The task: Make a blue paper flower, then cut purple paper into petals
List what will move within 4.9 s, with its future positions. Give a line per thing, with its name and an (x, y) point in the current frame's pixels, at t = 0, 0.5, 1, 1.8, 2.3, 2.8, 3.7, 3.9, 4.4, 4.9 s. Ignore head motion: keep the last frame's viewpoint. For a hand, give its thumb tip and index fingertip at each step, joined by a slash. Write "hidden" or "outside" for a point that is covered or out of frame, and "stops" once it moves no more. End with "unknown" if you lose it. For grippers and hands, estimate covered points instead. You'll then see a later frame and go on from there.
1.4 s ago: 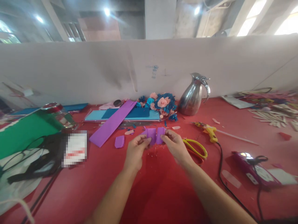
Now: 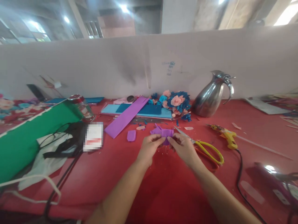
purple paper petal stack: (167, 136) (141, 136) stops
folded purple paper square: (156, 132) (156, 132) (156, 132) (156, 132) (156, 132) (156, 132) (169, 141) (168, 141) (163, 138) (160, 135)
left hand: (167, 138)/(166, 137) (113, 130)/(107, 127) (110, 132)/(105, 129) (113, 130)/(110, 126) (111, 128)/(107, 124) (156, 140)/(151, 142) (172, 147)/(170, 143) (173, 149)/(173, 143) (167, 139)/(165, 136) (164, 137)/(162, 134)
right hand: (167, 137)/(168, 142) (145, 137)/(144, 140) (144, 135)/(145, 130) (147, 143)/(145, 139) (171, 135)/(168, 135) (161, 136)/(162, 135) (168, 134)/(168, 137) (167, 137)/(167, 137) (172, 139)/(168, 132) (170, 134)/(169, 131)

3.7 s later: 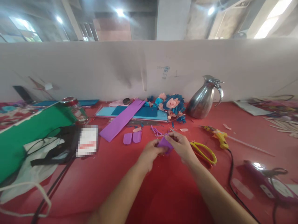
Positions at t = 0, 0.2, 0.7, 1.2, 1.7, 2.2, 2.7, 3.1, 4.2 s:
folded purple paper square: (165, 144) (165, 143) (160, 140) (157, 137) (157, 138) (156, 137) (154, 135) (152, 134) (137, 127)
scissors with yellow and red handles: (196, 149) (196, 149) (196, 149) (196, 149) (196, 149) (196, 149) (196, 149) (196, 149) (162, 142)
left hand: (169, 149)/(167, 145) (170, 151)/(169, 146) (163, 141)/(162, 139) (161, 139)/(158, 137) (161, 139)/(159, 137) (161, 138)/(159, 137) (160, 138)/(157, 135) (156, 136)/(155, 135) (138, 128)/(135, 127)
right hand: (165, 136)/(164, 140) (164, 140)/(163, 139) (169, 141)/(164, 134) (166, 136)/(165, 134) (165, 137)/(164, 137) (166, 143)/(163, 137) (171, 139)/(167, 137) (171, 140)/(169, 141) (159, 148)/(157, 137)

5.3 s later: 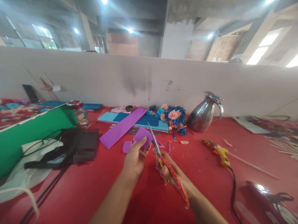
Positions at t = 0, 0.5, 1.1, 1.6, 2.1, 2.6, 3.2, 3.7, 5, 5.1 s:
folded purple paper square: (143, 138) (145, 138) (144, 139) (143, 139) (142, 138) (149, 142) (142, 137) (130, 136) (133, 136) (133, 136)
scissors with yellow and red handles: (162, 159) (162, 160) (161, 160) (161, 161) (162, 161) (172, 152) (164, 161) (157, 170) stops
left hand: (146, 138)/(143, 136) (148, 139)/(145, 138) (147, 139)/(145, 137) (146, 139)/(144, 136) (145, 139)/(142, 137) (152, 142)/(150, 139) (142, 138)/(140, 138) (130, 137)/(131, 133) (134, 138)/(135, 133) (134, 138)/(135, 133)
right hand: (162, 167)/(155, 157) (158, 164)/(155, 158) (157, 164)/(156, 160) (157, 163)/(158, 166) (156, 163)/(159, 168) (165, 153)/(167, 157) unknown

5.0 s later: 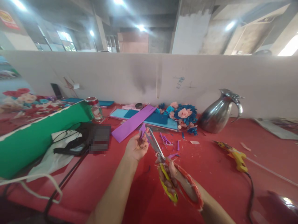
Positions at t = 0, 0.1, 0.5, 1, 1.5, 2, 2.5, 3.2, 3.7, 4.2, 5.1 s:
folded purple paper square: (142, 132) (143, 132) (142, 131) (143, 129) (152, 130) (153, 129) (156, 132) (172, 147) (153, 134) stops
scissors with yellow and red handles: (166, 165) (166, 165) (166, 165) (166, 163) (171, 159) (172, 159) (174, 159) (188, 148) (172, 156) (171, 158) (171, 159)
left hand: (143, 133)/(144, 129) (143, 133)/(144, 129) (143, 133)/(144, 130) (143, 130)/(143, 129) (153, 131)/(151, 132) (155, 132)/(152, 134) (159, 134)/(156, 134) (176, 150)/(175, 147) (156, 134)/(153, 132) (158, 135)/(155, 134) (156, 135)/(154, 135)
right hand: (169, 163)/(158, 168) (169, 163)/(158, 167) (168, 163)/(158, 168) (171, 159)/(159, 165) (183, 152)/(163, 165) (186, 151)/(172, 176) (184, 150)/(175, 175) (176, 154)/(180, 146) (169, 163)/(164, 150) (168, 164)/(163, 152) (165, 162)/(166, 164)

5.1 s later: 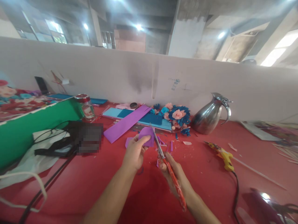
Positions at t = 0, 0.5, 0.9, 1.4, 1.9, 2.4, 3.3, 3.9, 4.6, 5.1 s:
folded purple paper square: (147, 136) (146, 136) (144, 135) (143, 135) (151, 136) (165, 150) (144, 134) stops
scissors with yellow and red handles: (164, 161) (165, 162) (165, 161) (168, 158) (172, 155) (184, 148) (164, 156) (164, 158) (163, 159) (165, 160)
left hand: (151, 136)/(148, 136) (150, 136)/(146, 135) (149, 134)/(146, 132) (147, 135)/(145, 133) (154, 138)/(151, 136) (162, 143)/(162, 134) (146, 132)/(144, 129) stops
right hand: (159, 164)/(159, 165) (158, 164)/(160, 168) (158, 163)/(160, 167) (164, 157)/(163, 163) (166, 152)/(164, 163) (171, 152)/(174, 144) (158, 169)/(161, 149) (160, 164)/(161, 151) (165, 165)/(160, 155) (164, 165)/(161, 162)

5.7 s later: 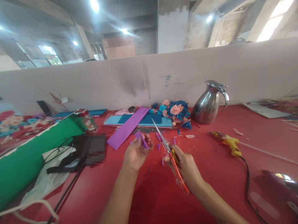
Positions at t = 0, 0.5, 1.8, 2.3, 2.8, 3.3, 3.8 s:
folded purple paper square: (142, 140) (164, 157) (149, 139) (146, 139) (144, 139) stops
scissors with yellow and red handles: (170, 154) (180, 148) (174, 151) (169, 158) stops
left hand: (143, 138)/(142, 136) (171, 161)/(169, 158) (150, 138)/(147, 136) (149, 138)/(147, 136) stops
right hand: (165, 157)/(166, 153) (168, 154)/(173, 146) (170, 150)/(167, 151) (166, 159)/(165, 162) (164, 163)/(166, 164) (163, 164)/(167, 166) (162, 162)/(165, 163)

